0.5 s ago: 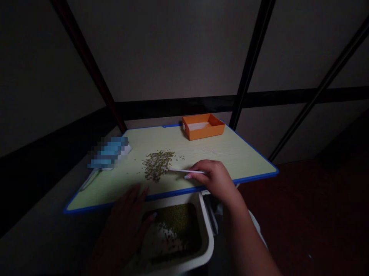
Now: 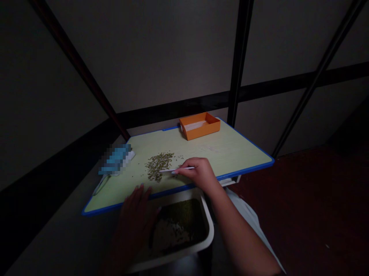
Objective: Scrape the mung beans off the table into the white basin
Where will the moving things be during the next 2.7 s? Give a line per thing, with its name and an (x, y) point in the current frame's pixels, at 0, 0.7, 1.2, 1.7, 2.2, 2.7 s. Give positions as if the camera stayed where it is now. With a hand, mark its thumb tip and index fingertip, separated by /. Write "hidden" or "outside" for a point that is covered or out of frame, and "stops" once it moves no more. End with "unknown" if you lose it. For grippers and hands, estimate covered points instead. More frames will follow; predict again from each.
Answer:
white plastic scraper card: (176, 170) (174, 176) (171, 181) (175, 171) (177, 171) (174, 173)
right hand: (174, 172)/(178, 174) (176, 176)/(179, 179) (176, 178)/(178, 182) (182, 164)/(178, 158) (181, 162)/(177, 157) (178, 163)/(174, 158)

